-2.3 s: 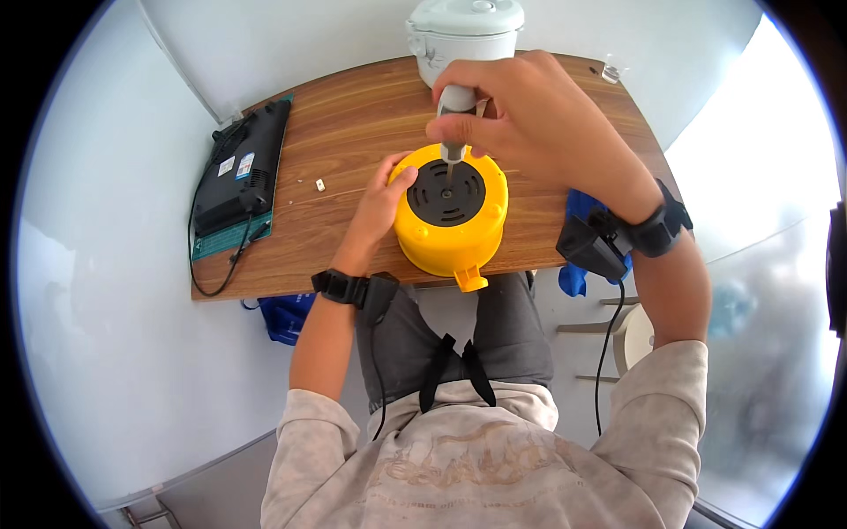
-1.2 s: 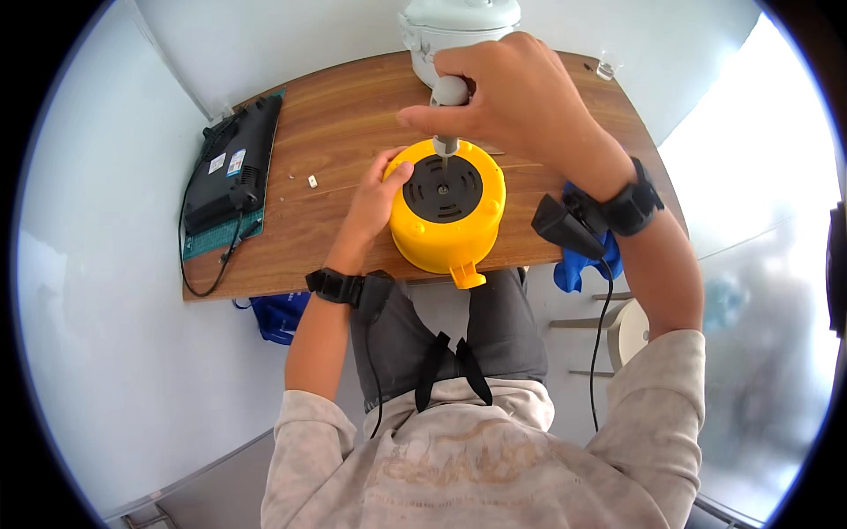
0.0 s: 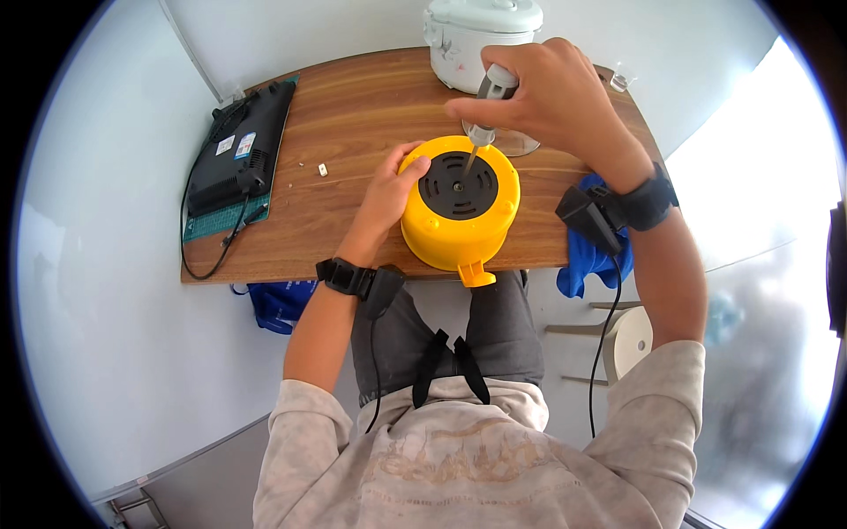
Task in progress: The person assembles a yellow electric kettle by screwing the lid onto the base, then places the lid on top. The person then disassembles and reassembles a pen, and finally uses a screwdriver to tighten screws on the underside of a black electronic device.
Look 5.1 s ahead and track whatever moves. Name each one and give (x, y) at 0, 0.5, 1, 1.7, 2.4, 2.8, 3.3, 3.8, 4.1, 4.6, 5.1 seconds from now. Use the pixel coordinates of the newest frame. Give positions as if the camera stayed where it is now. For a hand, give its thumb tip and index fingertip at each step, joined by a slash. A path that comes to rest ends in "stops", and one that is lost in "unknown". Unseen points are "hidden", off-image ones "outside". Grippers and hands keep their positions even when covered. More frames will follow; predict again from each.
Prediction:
yellow electric pot: (458, 208) (412, 231) (402, 237) (393, 249) (378, 251) (380, 251) (380, 250) (372, 244) (371, 231) (364, 222) (371, 219)
gray-handled screwdriver: (486, 119) (390, 164) (376, 185) (353, 213) (323, 227) (329, 229) (332, 224) (327, 200) (332, 185) (339, 178) (323, 178)
left hand: (425, 156)/(426, 149) (375, 183)/(382, 170) (366, 192)/(374, 180) (359, 203)/(367, 190) (344, 210)/(351, 195) (346, 210)/(354, 195) (347, 209)/(353, 195) (341, 204)/(350, 191) (341, 194)/(349, 184) (337, 188)/(345, 177) (344, 186)/(351, 176)
right hand: (455, 113)/(494, 75) (365, 157)/(399, 119) (350, 183)/(391, 143) (340, 200)/(340, 165) (321, 215)/(313, 195) (327, 211)/(322, 194) (329, 209)/(324, 188) (327, 190)/(323, 162) (324, 181)/(337, 152) (321, 156)/(358, 143) (331, 164)/(319, 141)

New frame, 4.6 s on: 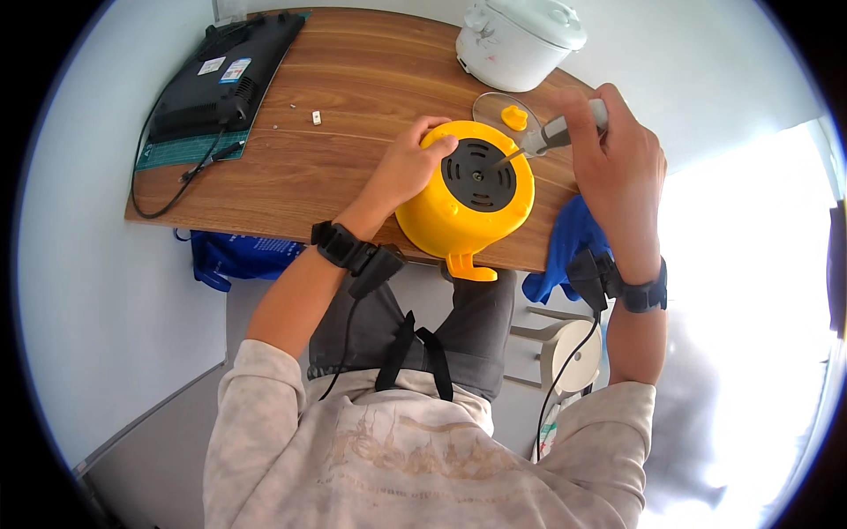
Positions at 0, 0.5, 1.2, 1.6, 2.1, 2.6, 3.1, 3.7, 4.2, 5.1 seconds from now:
yellow electric pot: (466, 192) (470, 190) (489, 188) (480, 206) (506, 242) (563, 259) (590, 280) (578, 311) (561, 286) (531, 239)
gray-handled screwdriver: (544, 139) (541, 134) (560, 147) (549, 158) (599, 182) (567, 307) (511, 316) (541, 293) (539, 241) (554, 216)
left hand: (450, 137)/(447, 127) (454, 138)/(451, 129) (475, 138)/(469, 128) (465, 154)/(461, 143) (494, 189)/(484, 170) (561, 214)/(551, 197) (554, 268)/(543, 231) (492, 306)/(506, 272) (500, 286)/(500, 251) (489, 242)/(477, 218)
right hand: (552, 103)/(584, 114) (576, 125)/(577, 88) (582, 116)/(617, 131) (560, 132)/(601, 162) (679, 271)/(689, 256) (632, 338)/(631, 332) (605, 316)/(582, 318) (604, 352)/(619, 343) (595, 308)/(600, 297) (591, 285)/(590, 281)

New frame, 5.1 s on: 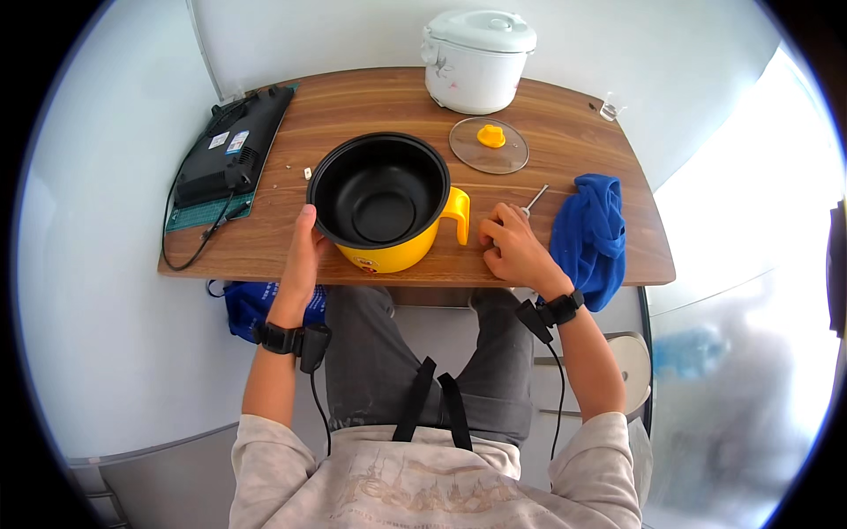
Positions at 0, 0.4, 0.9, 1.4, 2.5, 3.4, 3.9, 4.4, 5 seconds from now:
yellow electric pot: (381, 204) (384, 206) (394, 209) (398, 207) (396, 217) (393, 208) (382, 173) (363, 105) (355, 81)
glass lid with yellow knob: (488, 144) (488, 144) (488, 144) (478, 149) (392, 195) (388, 186) (379, 148) (361, 78) (352, 58)
left hand: (307, 205)/(329, 199) (284, 212)/(310, 201) (286, 259)/(280, 203) (291, 261)/(267, 196) (296, 286)/(265, 219) (306, 257)/(283, 206) (284, 157)/(269, 139) (283, 64)/(282, 62) (283, 43)/(284, 47)
right hand: (497, 249)/(489, 242) (484, 220)/(482, 209) (435, 135)/(434, 111) (424, 134)/(421, 124) (276, 192)/(270, 182) (295, 172)/(302, 147) (313, 165)/(320, 107) (307, 82)/(317, 47) (302, 55)/(311, 30)

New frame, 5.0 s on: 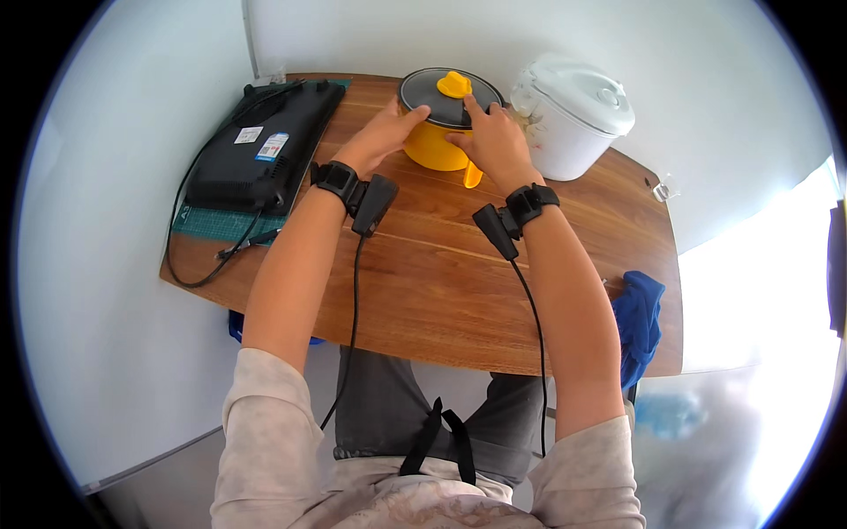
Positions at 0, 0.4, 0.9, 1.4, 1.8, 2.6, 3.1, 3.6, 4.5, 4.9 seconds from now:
yellow electric pot: (446, 124) (456, 138) stops
small white ceramic block: (363, 223) (363, 223) (363, 231) (462, 333) (471, 346) (487, 345) (490, 342) (488, 337) (491, 328) (489, 327)
tiny metal fastener: (339, 213) (339, 213) (339, 213) (339, 213) (339, 213) (339, 213) (339, 213) (376, 222) (494, 334) hidden
left hand: (430, 109)/(415, 99) (344, 265)/(339, 244) (348, 331)/(341, 317) (496, 462)/(507, 456) (513, 448)/(520, 444) (437, 424)/(433, 418) (364, 320)/(363, 307) (450, 316)/(447, 313) (552, 400)/(551, 396) (550, 400)/(549, 395)
right hand: (452, 139)/(473, 97) (467, 217)/(502, 162) (551, 443)/(563, 414) (534, 482)/(539, 470) (533, 455)/(534, 447) (507, 453)/(510, 447) (520, 440)/(523, 433) (551, 416)/(555, 408) (558, 407)/(562, 400) (560, 407)/(562, 402)

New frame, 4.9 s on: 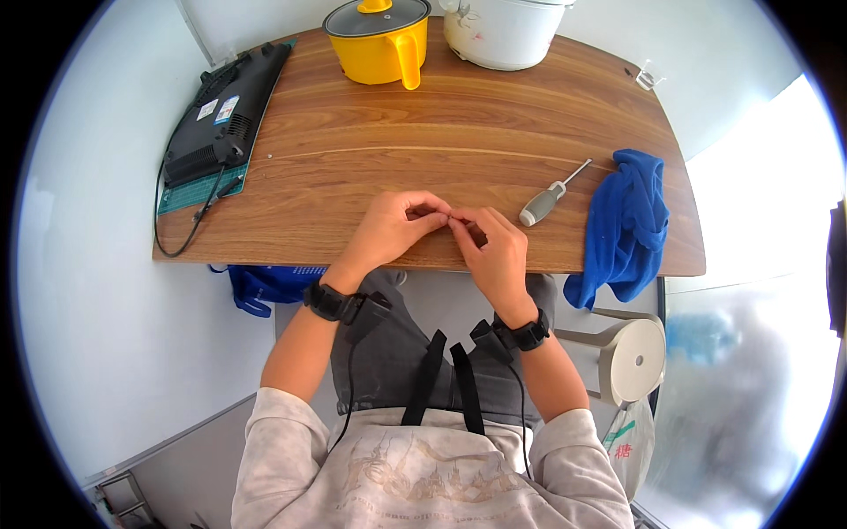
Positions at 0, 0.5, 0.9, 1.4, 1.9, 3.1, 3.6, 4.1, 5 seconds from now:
small white ceramic block: (450, 217) (446, 214) (450, 217) (452, 218) (446, 223) (444, 228) (444, 223) (453, 218) (469, 217)
tiny metal fastener: (270, 156) (270, 156) (270, 156) (270, 156) (270, 156) (223, 189) (380, 211) (472, 243) hidden
left hand: (443, 217)/(443, 213) (442, 221)/(439, 212) (439, 226)/(437, 215) (444, 229)/(443, 217) (392, 252)/(391, 240) (220, 190)/(219, 187) (374, 212)/(377, 210) (475, 232)/(473, 226) (496, 245)/(493, 240)
right hand: (456, 223)/(457, 214) (455, 227)/(458, 222) (450, 225)/(457, 221) (461, 229)/(460, 218) (403, 258)/(401, 245) (396, 277)/(397, 264) (458, 271)/(458, 257) (490, 266)/(491, 251) (515, 255)/(515, 247)

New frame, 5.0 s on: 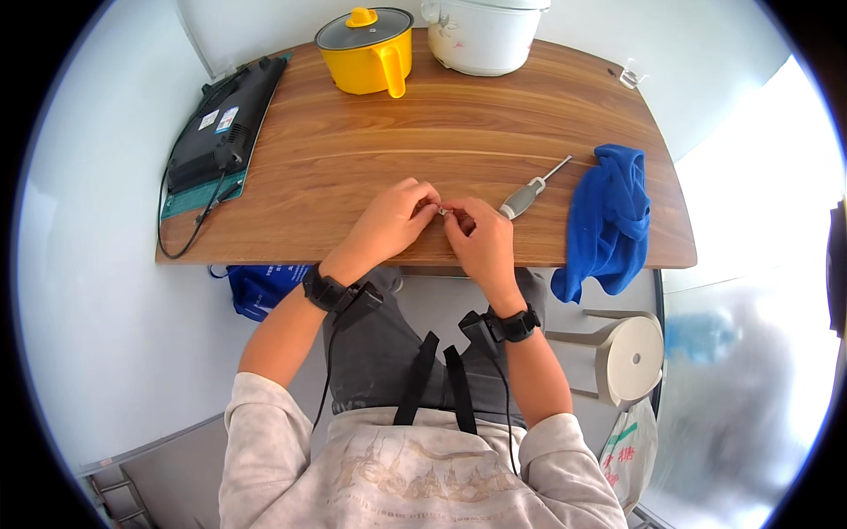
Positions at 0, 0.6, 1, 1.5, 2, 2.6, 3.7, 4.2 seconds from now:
small white ceramic block: (443, 212) (416, 203) (435, 194) hidden hidden (582, 97) stops
black induction cooker with cord: (222, 123) (222, 123) (222, 123) (222, 123) (222, 123) (222, 123) (222, 123) (124, 143)
left hand: (433, 207)/(432, 205) (414, 209)/(409, 206) (430, 195)/(427, 198) (390, 128)/(391, 114) (312, 113)/(314, 100) (235, 122)/(237, 109) (87, 191)/(90, 190) (104, 168)/(109, 182)
right hand: (449, 215)/(449, 207) (424, 216)/(424, 207) (442, 205)/(442, 195) (568, 64)/(568, 68) (551, 38)/(551, 39) (417, 11)/(430, 11) (192, 43)/(206, 38) (124, 138)/(142, 140)

